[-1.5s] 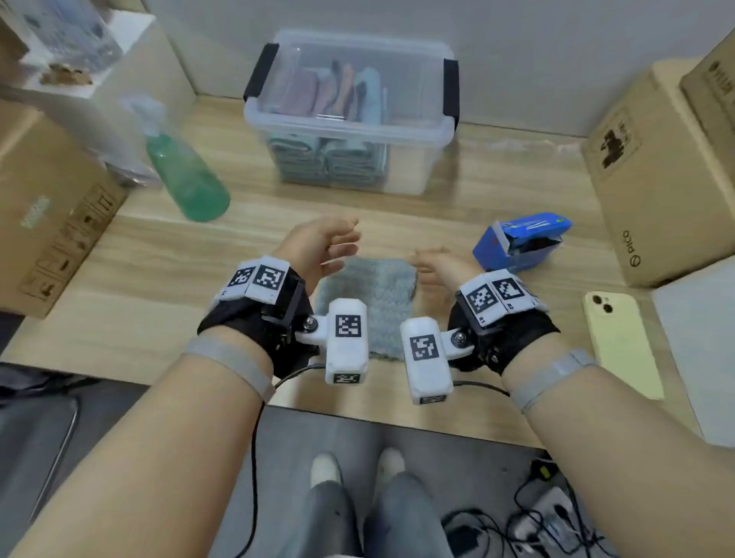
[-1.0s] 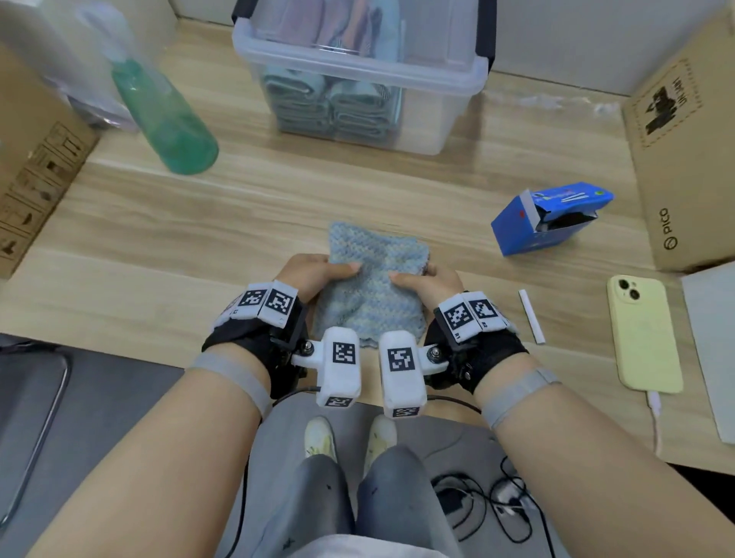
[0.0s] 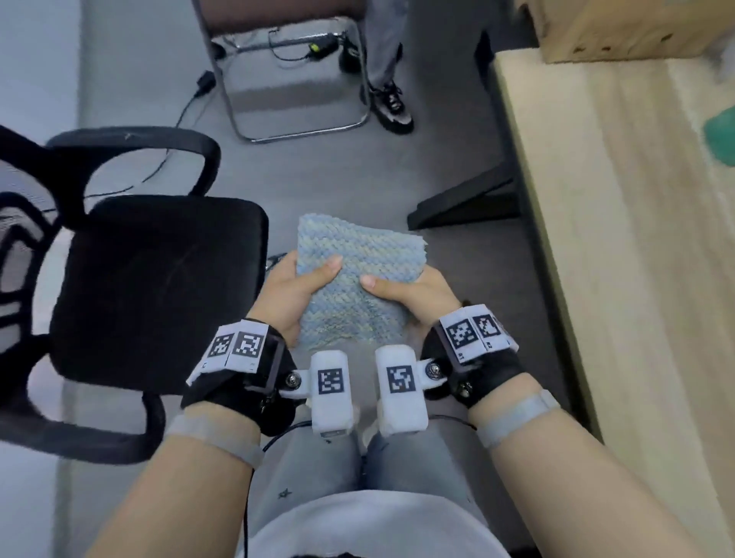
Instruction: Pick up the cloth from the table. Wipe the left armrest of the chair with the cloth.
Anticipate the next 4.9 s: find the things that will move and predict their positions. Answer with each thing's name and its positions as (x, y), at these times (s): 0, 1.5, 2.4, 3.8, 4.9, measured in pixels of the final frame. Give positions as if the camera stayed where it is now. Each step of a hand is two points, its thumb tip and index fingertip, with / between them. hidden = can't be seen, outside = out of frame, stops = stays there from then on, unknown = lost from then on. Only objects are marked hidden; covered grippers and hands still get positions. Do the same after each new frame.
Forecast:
blue-green knitted cloth: (355, 276) (34, 458) (50, 432) (2, 442) (49, 454)
left hand: (342, 261)/(342, 251) (66, 460)/(63, 449) (80, 454)/(67, 458) (66, 452)/(49, 457) (55, 455)/(46, 457)
right hand: (356, 283)/(361, 264) (53, 468)/(43, 444) (66, 433)/(76, 424) (23, 439)/(16, 438) (71, 448)/(68, 441)

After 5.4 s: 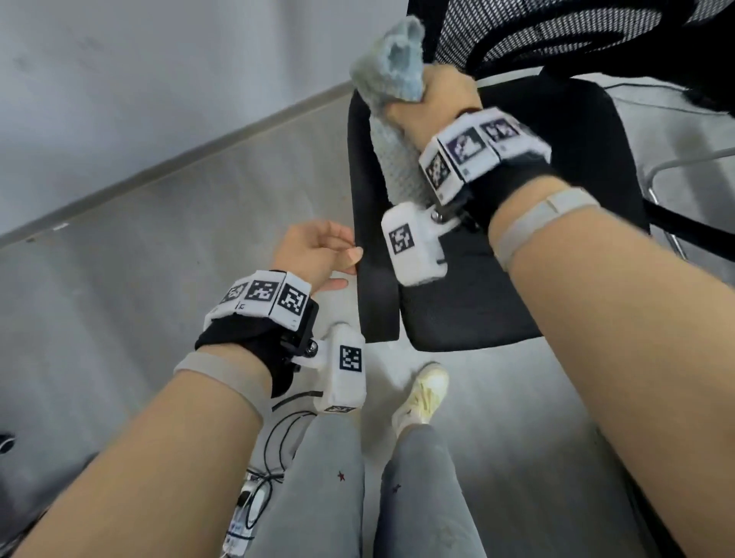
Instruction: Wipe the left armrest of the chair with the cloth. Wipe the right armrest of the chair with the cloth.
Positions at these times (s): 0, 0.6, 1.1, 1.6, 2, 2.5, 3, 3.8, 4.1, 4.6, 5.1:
blue-green knitted cloth: (392, 86) (385, 286) (384, 251) (358, 234) (352, 245) (424, 201) outside outside outside outside (732, 382)
left hand: (359, 250)/(358, 240) (353, 230)/(351, 213) (352, 205)/(353, 209) (310, 179)/(349, 207) (309, 161)/(350, 186) (297, 143)/(324, 144) (571, 253)/(589, 249) (691, 373)/(692, 333) (677, 416)/(689, 389) (638, 409)/(658, 391) (639, 407)/(665, 400)
right hand: (388, 92)/(396, 97) (390, 291)/(392, 298) (369, 271)/(369, 236) (353, 263)/(357, 249) (346, 264)/(349, 253) (406, 210)/(417, 187) outside outside (719, 421)/outside outside/(730, 354) (727, 392)/(728, 407)

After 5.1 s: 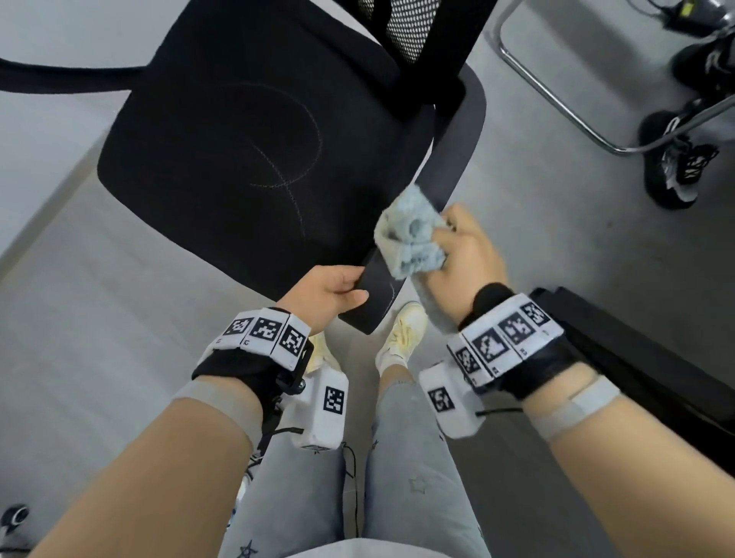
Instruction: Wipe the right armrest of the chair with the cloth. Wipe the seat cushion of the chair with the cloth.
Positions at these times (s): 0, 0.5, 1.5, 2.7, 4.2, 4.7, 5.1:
blue-green knitted cloth: (410, 236) (425, 224) (457, 118) (445, 268) (432, 264) (316, 235) (314, 229)
left hand: (364, 295)/(388, 278) (385, 275)/(405, 269) (385, 278)/(408, 266) (416, 253)/(422, 245) (382, 262)/(389, 214) (68, 147)/(61, 91) (13, 145)/outside
right hand: (409, 249)/(416, 263) (423, 239)/(435, 248) (472, 127)/(492, 134) (426, 276)/(426, 260) (423, 286)/(430, 281) (294, 225)/(311, 229) (294, 229)/(315, 226)

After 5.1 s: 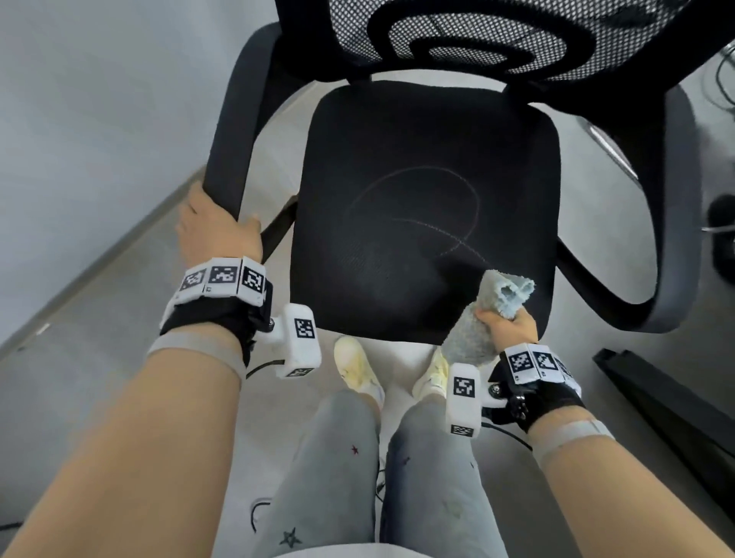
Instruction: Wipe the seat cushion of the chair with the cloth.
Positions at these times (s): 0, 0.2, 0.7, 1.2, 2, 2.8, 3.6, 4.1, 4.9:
blue-green knitted cloth: (491, 308) (511, 310) (497, 248) (481, 239) (410, 239) (367, 230) (410, 161) (467, 172) (460, 228)
left hand: (254, 217)/(200, 192) (254, 241)/(210, 228) (352, 282)/(323, 220) (384, 323)/(359, 276) (355, 291)/(334, 239) (356, 290)/(317, 233) stops
right hand: (476, 308)/(486, 303) (493, 311)/(503, 306) (489, 269)/(494, 259) (470, 258)/(483, 235) (409, 244)/(416, 232) (381, 240)/(370, 222) (414, 183)/(413, 150) (462, 191)/(468, 160) (465, 241)/(464, 210)

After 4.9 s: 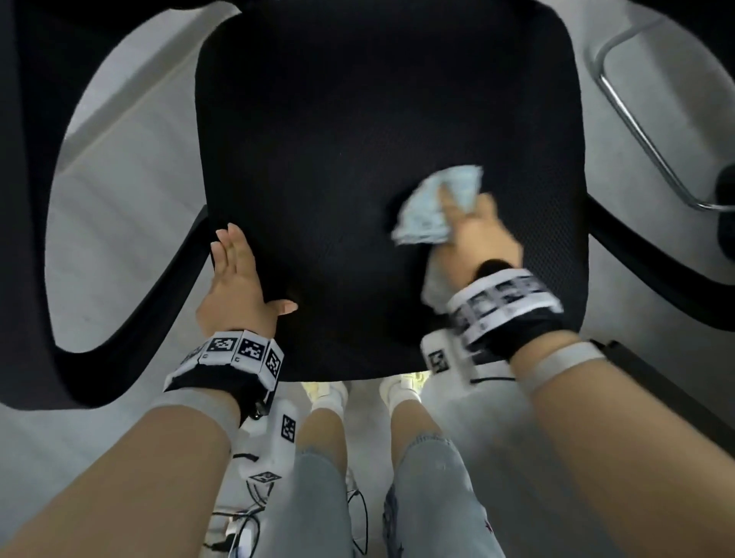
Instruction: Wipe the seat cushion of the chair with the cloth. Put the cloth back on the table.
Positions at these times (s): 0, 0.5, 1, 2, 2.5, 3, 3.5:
blue-green knitted cloth: (436, 209) (327, 273) (384, 294) (573, 516) outside outside outside
left hand: (289, 300)/(226, 222) (281, 307)/(233, 233) (284, 312)/(229, 247) outside/(546, 408) outside outside outside
right hand: (443, 230)/(443, 183) (351, 283)/(336, 246) (395, 324)/(390, 268) (613, 512)/(578, 444) outside outside outside

